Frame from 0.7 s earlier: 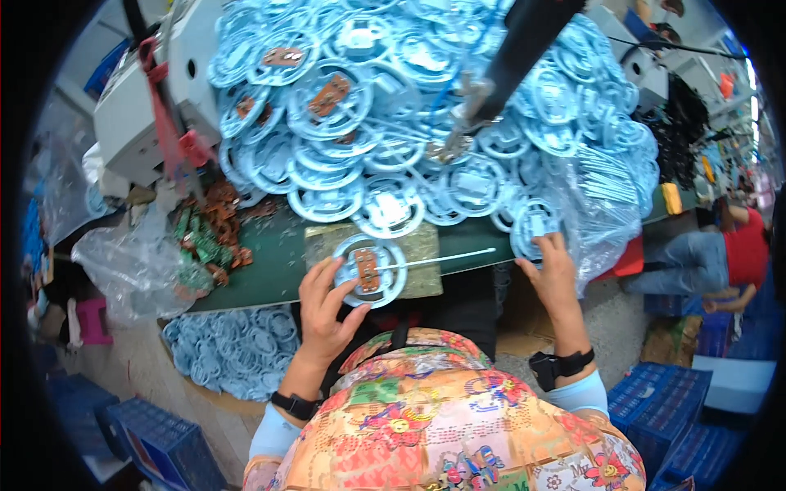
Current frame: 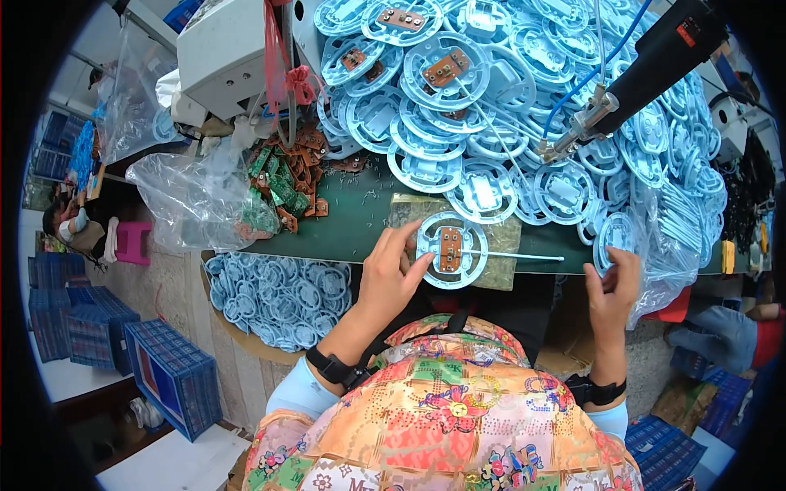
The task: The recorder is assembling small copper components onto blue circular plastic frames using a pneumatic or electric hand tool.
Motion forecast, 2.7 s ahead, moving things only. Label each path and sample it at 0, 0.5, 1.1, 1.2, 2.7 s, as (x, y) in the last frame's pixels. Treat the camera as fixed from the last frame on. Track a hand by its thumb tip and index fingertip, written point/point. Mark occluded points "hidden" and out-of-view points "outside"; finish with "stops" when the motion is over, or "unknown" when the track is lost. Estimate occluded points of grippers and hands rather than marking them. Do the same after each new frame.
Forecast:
blue circular frame with copper board and thin rod: (451, 249) (388, 254) (322, 230) (316, 220) (309, 190)
left hand: (427, 260)/(419, 228) (373, 253)/(373, 225) (304, 229)/(306, 202) (297, 223)/(296, 193) (417, 261)/(416, 246)
right hand: (582, 273)/(605, 252) (487, 259)/(493, 239) (498, 237)/(499, 220) (501, 233)/(502, 217) (515, 268)/(507, 272)

